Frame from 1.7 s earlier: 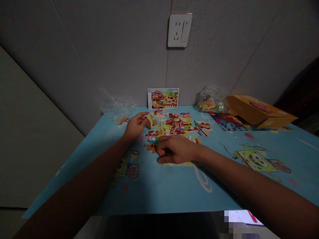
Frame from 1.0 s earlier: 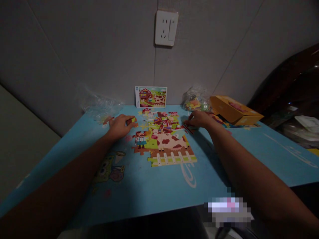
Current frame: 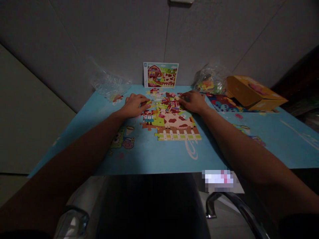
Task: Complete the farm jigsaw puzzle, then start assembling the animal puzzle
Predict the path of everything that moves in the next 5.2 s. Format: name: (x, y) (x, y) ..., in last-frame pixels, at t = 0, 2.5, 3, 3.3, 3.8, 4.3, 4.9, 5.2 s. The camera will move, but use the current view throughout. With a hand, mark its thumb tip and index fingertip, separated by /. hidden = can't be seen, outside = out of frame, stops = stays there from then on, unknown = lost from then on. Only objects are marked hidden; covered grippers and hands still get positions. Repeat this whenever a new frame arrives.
green puzzle piece with pale sheep: hidden hidden hidden hidden hidden hidden (164, 100) (160, 106)

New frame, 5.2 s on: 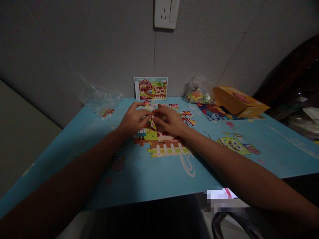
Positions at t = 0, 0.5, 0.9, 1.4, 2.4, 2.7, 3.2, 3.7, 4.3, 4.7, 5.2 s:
green puzzle piece with pale sheep: (152, 119) (151, 118) (147, 123) (142, 145) (140, 150) (140, 152) (141, 153) (141, 152) (149, 140) (151, 138) (158, 134)
left hand: (150, 117)/(152, 116) (147, 116)/(151, 111) (144, 117)/(147, 117) (144, 138)/(144, 137) (142, 147)/(132, 153) (140, 151)/(127, 154) (140, 152)/(128, 156) (140, 152)/(125, 152) (135, 119)/(134, 117) (141, 119)/(132, 115) (140, 117)/(133, 115)
right hand: (154, 119)/(151, 112) (155, 120)/(154, 119) (152, 122)/(155, 127) (149, 142)/(152, 143) (149, 145)/(156, 146) (149, 148)/(154, 147) (150, 151)/(150, 146) (150, 152)/(147, 145) (159, 138)/(154, 135) (149, 147)/(150, 136) (173, 115)/(171, 110)

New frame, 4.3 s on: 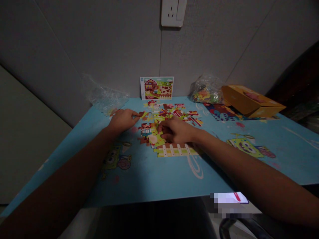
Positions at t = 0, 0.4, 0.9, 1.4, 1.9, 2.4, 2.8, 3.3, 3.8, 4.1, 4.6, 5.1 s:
yellow-green and brown puzzle piece: (140, 116) (142, 115) (143, 114) (144, 113) hidden hidden hidden hidden hidden (143, 108) stops
green puzzle piece with pale sheep: (155, 139) (157, 137) (165, 134) stops
red barn window puzzle piece: hidden hidden hidden hidden (181, 111) (154, 111) (146, 112) (145, 115) (145, 116) (145, 117) stops
left hand: (141, 118)/(140, 117) (147, 118)/(137, 114) (146, 117)/(138, 114) (149, 120)/(147, 116) (157, 141)/(153, 124) (146, 121)/(148, 114) (147, 116)/(147, 110) (148, 119)/(148, 112) (147, 120)/(148, 114) stops
right hand: (165, 138)/(160, 134) (155, 146)/(156, 135) (179, 114)/(176, 109) (178, 115)/(177, 109) (176, 117)/(180, 109) (160, 110)/(160, 106) (150, 115)/(152, 111) (149, 117)/(148, 113) (149, 118)/(149, 113) (149, 118)/(149, 114) (149, 118)/(150, 114) (154, 117)/(153, 115)

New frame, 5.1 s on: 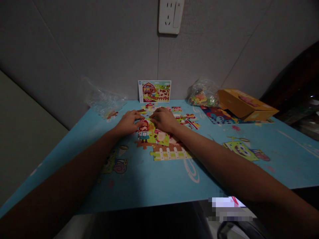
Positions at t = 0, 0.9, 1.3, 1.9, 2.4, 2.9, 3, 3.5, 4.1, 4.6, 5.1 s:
green puzzle piece with pale sheep: (161, 137) (163, 135) (154, 126) (152, 142) (148, 154) (155, 134) (159, 126) (163, 122) (163, 122) hidden hidden
red striped barn roof puzzle piece: hidden (195, 118) (195, 118) (195, 118) (195, 118) (195, 118) (195, 118) (192, 118) (181, 113) (155, 121) (150, 122)
left hand: (144, 122)/(145, 119) (146, 120)/(147, 116) (153, 126)/(155, 118) (151, 134)/(142, 135) (149, 136)/(155, 128) (149, 131)/(154, 126) (149, 128)/(154, 122) (151, 129)/(155, 125) (152, 130)/(154, 123) (153, 121)/(153, 117) (150, 120)/(148, 116)
right hand: (152, 120)/(151, 118) (162, 141)/(163, 133) (157, 128)/(158, 122) (151, 136)/(152, 136) (149, 165)/(149, 151) (154, 143)/(157, 133) (157, 131)/(162, 125) (189, 118)/(194, 117) (178, 109)/(182, 111) (157, 125)/(162, 124) (160, 125)/(158, 123)

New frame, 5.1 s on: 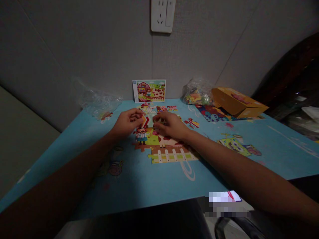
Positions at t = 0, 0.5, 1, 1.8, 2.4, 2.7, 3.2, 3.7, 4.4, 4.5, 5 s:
red striped barn roof puzzle piece: (144, 121) (141, 115) (142, 117) stops
left hand: (145, 120)/(143, 116) (142, 116)/(139, 114) (136, 113)/(139, 113) (142, 122)/(145, 117) (146, 126)/(147, 118) (146, 127)/(147, 118) (147, 127)/(147, 119) (148, 127)/(148, 119) (141, 121)/(142, 120) stops

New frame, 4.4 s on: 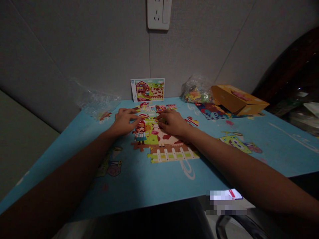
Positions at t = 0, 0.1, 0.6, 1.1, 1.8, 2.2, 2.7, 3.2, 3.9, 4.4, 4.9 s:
red striped barn roof puzzle piece: (142, 117) (142, 117) (142, 117) (137, 120) (131, 124) (129, 123) (129, 115) hidden hidden hidden hidden
pale blue and green puzzle piece: hidden hidden hidden hidden hidden hidden hidden hidden (182, 124) (156, 118) (135, 114)
right hand: (159, 123)/(157, 120) (159, 122)/(157, 120) (160, 123)/(157, 120) (159, 123)/(157, 120) (160, 123)/(157, 120) (160, 123)/(157, 120) (160, 123)/(158, 119) (184, 105)/(181, 104) (183, 135)/(187, 127) (158, 119)/(156, 110) (162, 117)/(159, 114)

